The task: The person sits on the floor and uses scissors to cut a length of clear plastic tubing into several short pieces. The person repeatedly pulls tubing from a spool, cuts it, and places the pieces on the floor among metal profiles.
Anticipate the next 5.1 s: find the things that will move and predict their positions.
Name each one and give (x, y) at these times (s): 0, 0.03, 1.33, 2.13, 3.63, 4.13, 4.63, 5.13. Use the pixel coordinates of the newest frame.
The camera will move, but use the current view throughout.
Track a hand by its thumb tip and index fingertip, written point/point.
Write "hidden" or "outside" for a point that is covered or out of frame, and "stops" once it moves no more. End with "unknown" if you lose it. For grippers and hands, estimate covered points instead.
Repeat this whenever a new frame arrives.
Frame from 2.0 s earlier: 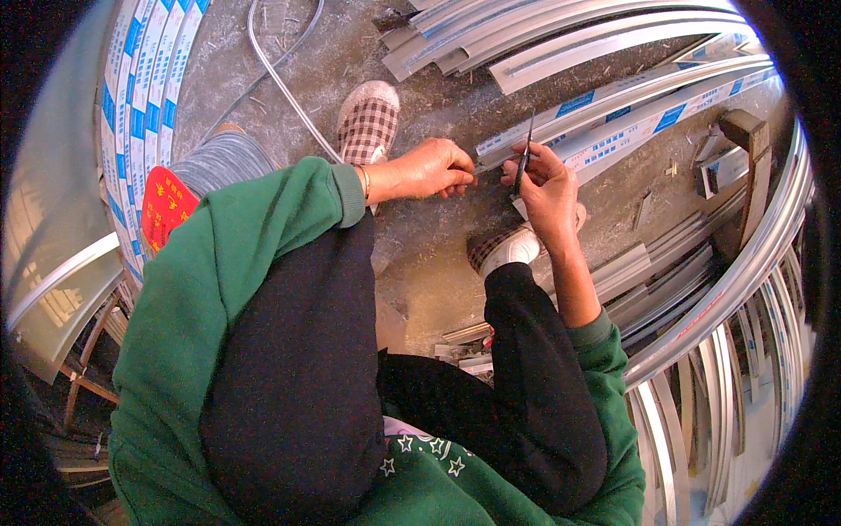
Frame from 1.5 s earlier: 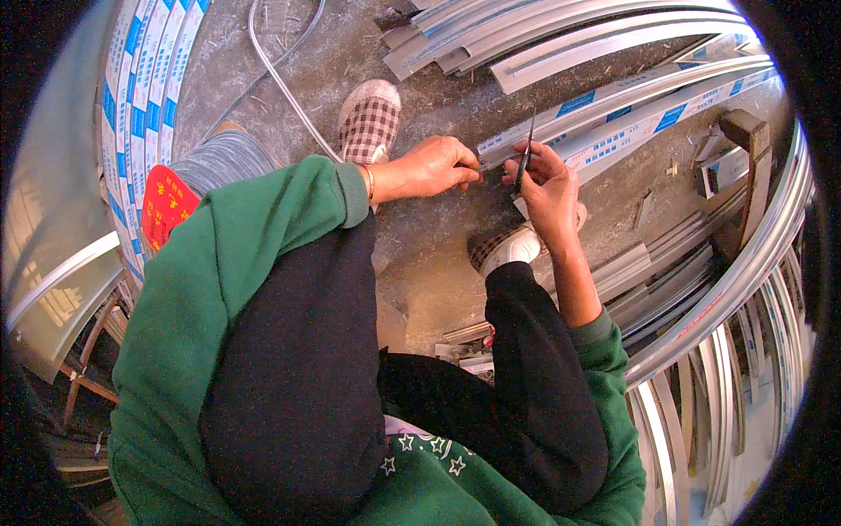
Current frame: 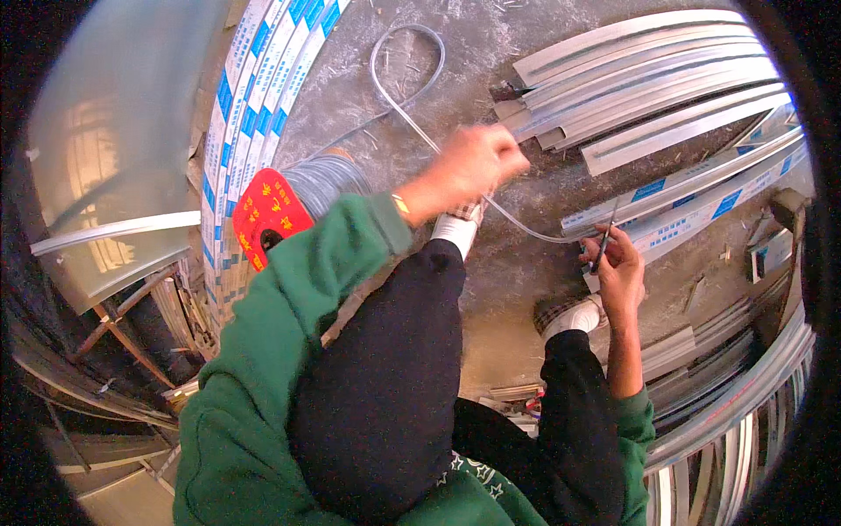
black-handled scissors: (606, 237) (607, 238) (543, 147) (516, 288) (654, 219) (178, 376) (690, 315) (488, 69)
clear grey plastic tubing: (513, 221) (504, 214) (496, 105) (253, 228) (261, 245) (208, 352) (241, 315) (176, 199)
left hand: (524, 184)/(515, 173) (493, 150)/(484, 143) (470, 155)/(491, 124) (184, 230)/(176, 213) (121, 220)/(128, 189) (218, 357)/(246, 332) (270, 358)/(276, 350) (92, 233)/(110, 217)
right hand: (589, 243)/(596, 227) (590, 245)/(598, 228) (524, 184)/(524, 138) (528, 322)/(523, 283) (643, 253)/(657, 226) (218, 403)/(202, 361) (233, 243)/(493, 18) (381, 116)/(490, 4)

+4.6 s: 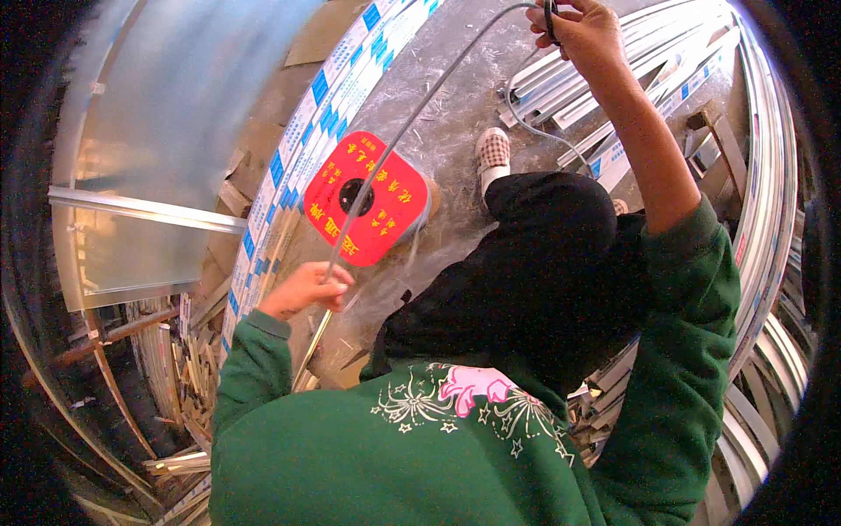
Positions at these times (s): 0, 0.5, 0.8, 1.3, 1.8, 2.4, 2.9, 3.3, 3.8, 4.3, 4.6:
black-handled scissors: (549, 13) (527, 20) (465, 23) (510, 14) (546, 10) (532, 8) (636, 101) (604, 158) (585, 177) (585, 174) (589, 180)
clear grey plastic tubing: (414, 116) (389, 56) (429, 32) (463, 98) (403, 110) (401, 24) (547, 132) (571, 154) (535, 200) (559, 173) (566, 175)
metal profile with blue-and-white film: (664, 85) (664, 85) (664, 85) (664, 85) (664, 85) (664, 85) (664, 85) (664, 85) (664, 85) (614, 76) (615, 74)
left hand: (342, 285)/(345, 283) (204, 113)/(214, 122) (411, 37)/(395, 40) (411, 227)/(410, 220) (273, 306)/(274, 309) outside (512, 90)/(512, 90) (555, 157)/(550, 144) (546, 172)/(540, 156) (564, 175)/(563, 169) (569, 174)/(564, 165)
right hand: (527, 7)/(533, 7) (513, 24)/(525, 13) (457, 35)/(459, 18) outside outside (533, 17)/(534, 14) (624, 91)/(622, 98) (603, 148)/(593, 162) (589, 166)/(575, 184) (590, 164)/(575, 181) (593, 170)/(579, 187)

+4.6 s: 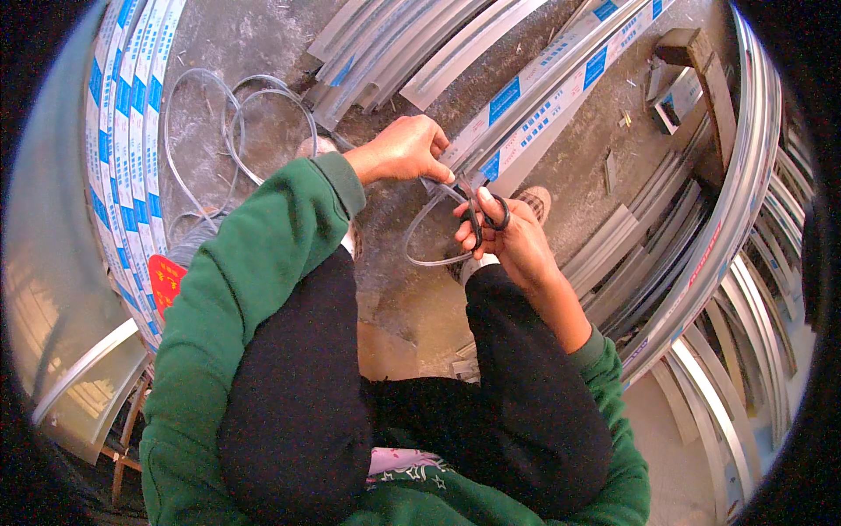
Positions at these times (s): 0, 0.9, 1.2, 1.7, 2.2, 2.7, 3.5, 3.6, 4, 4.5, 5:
black-handled scissors: (477, 205) (509, 180) (503, 186) (617, 49) (515, 185) (510, 184) (626, 66) (585, 112) (518, 175) (518, 167) (553, 123)
clear grey plastic tubing: (440, 188) (394, 259) (393, 258) (421, 206) (421, 206) (429, 207) (407, 217) (406, 215) (409, 216) (414, 212) (360, 133)
metal profile with blue-and-white film: (536, 72) (533, 72) (532, 69) (536, 73) (534, 72) (539, 72) (538, 62) (539, 58) (551, 58) (559, 63) (619, 8)
right hand: (484, 190)/(461, 215) (524, 157)/(495, 180) (512, 166)/(488, 189) (618, 32)/(602, 43) (527, 165)/(497, 186) (520, 163)/(495, 184) (624, 45)/(619, 67) (596, 89)/(575, 107) (530, 158)/(501, 177) (526, 150)/(503, 168) (565, 101)/(546, 116)

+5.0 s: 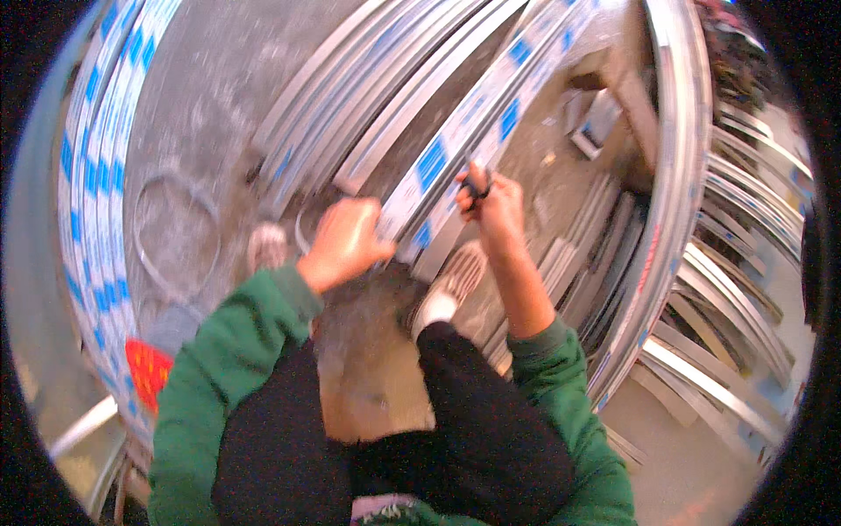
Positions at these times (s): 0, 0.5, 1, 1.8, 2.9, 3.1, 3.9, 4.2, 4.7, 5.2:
black-handled scissors: (474, 181) (518, 153) (511, 140) (507, 130) (548, 54) (554, 66) (497, 145) (491, 150) (490, 154) (500, 126)
clear grey plastic tubing: (302, 224) (299, 210) (302, 213) (302, 213) (203, 212) (320, 321) (326, 316) (327, 319) (345, 309) (335, 310)
metal profile with blue-and-white film: (467, 116) (478, 113) (482, 118) (473, 93) (519, 58) (503, 70) (492, 86) (493, 85) (496, 84) (507, 64)
left hand: (388, 247)/(370, 227) (369, 274)/(354, 249) (398, 253)/(377, 215) (373, 256)/(367, 196) (386, 280)/(377, 217) (381, 277)/(373, 214) (376, 273)/(371, 219) (381, 277)/(373, 218) (381, 278)/(372, 220) (382, 264)/(371, 211)
right hand: (482, 159)/(467, 176) (528, 133)/(509, 148) (520, 126)/(503, 136) (522, 113)/(493, 122) (547, 41)/(539, 51) (553, 47)/(542, 60) (506, 126)/(484, 139) (503, 130)/(481, 143) (496, 128)/(480, 141) (500, 107)/(486, 123)

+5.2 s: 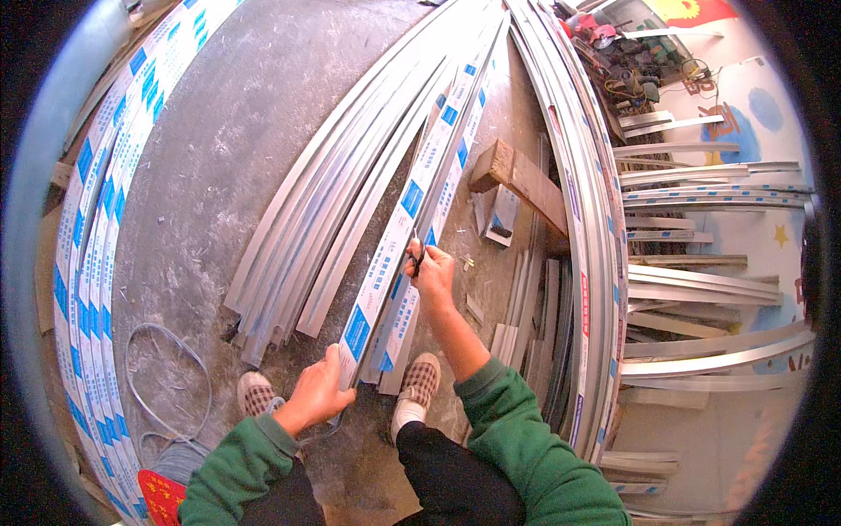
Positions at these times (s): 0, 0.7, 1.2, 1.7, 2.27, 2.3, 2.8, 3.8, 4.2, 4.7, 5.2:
black-handled scissors: (418, 255) (428, 207) (419, 199) (390, 176) (388, 205) (391, 202) (398, 195) (417, 148) (425, 130) (440, 107) (442, 106)
clear grey plastic tubing: (325, 433) (315, 463) (291, 478) (247, 474) (242, 457) (242, 457) (242, 457) (199, 361) (192, 349) (196, 342) (194, 341)
metal profile with blue-and-white film: (413, 200) (408, 194) (393, 190) (347, 188) (340, 214) (342, 213) (350, 224) (360, 193) (355, 189) (356, 193) (358, 200)
left hand: (353, 390)/(333, 350) (345, 382)/(327, 348) (321, 390)/(303, 337) (252, 400)/(234, 339) (278, 387)/(251, 366) (280, 391)/(252, 371) (288, 407)/(261, 387) (261, 434)/(236, 412) (235, 491)/(203, 456) (251, 491)/(225, 468) (294, 458)/(273, 439)
right hand: (414, 240)/(407, 256) (426, 195)/(417, 209) (421, 175)/(412, 193) (385, 155)/(386, 170) (385, 188)/(375, 202) (395, 185)/(381, 199) (405, 178)/(388, 193) (417, 133)/(411, 148) (423, 116)/(419, 125) (443, 102)/(432, 100) (440, 91)/(436, 105)

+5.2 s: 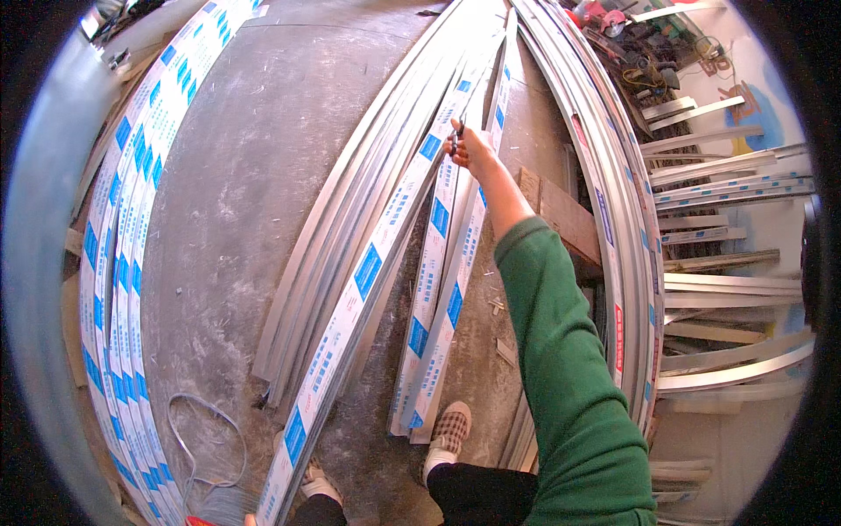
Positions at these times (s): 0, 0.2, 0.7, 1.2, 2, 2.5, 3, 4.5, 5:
black-handled scissors: (456, 137) (453, 183) (460, 328) (430, 327) (449, 301) (437, 417) (401, 470) (432, 466) outside
clear grey plastic tubing: (226, 421) (227, 423) (227, 423) (227, 423) (227, 423) (227, 423) (374, 507) (210, 503) outside
metal profile with blue-and-white film: (377, 250) (372, 239) (393, 275) (418, 319) (429, 310) (392, 387) stops
left hand: (329, 503)/(310, 485) (291, 501)/(272, 479) (360, 427)/(354, 413) (390, 431)/(392, 416) (401, 386)/(389, 369) (354, 422)/(349, 419) (370, 481)/(359, 476) outside unknown
right hand: (451, 120)/(449, 136) (454, 169)/(445, 187) (464, 316)/(452, 331) (429, 315)/(423, 326) (445, 285)/(440, 291) (434, 422)/(433, 422) (401, 478)/(414, 472) (422, 482)/(415, 458) outside

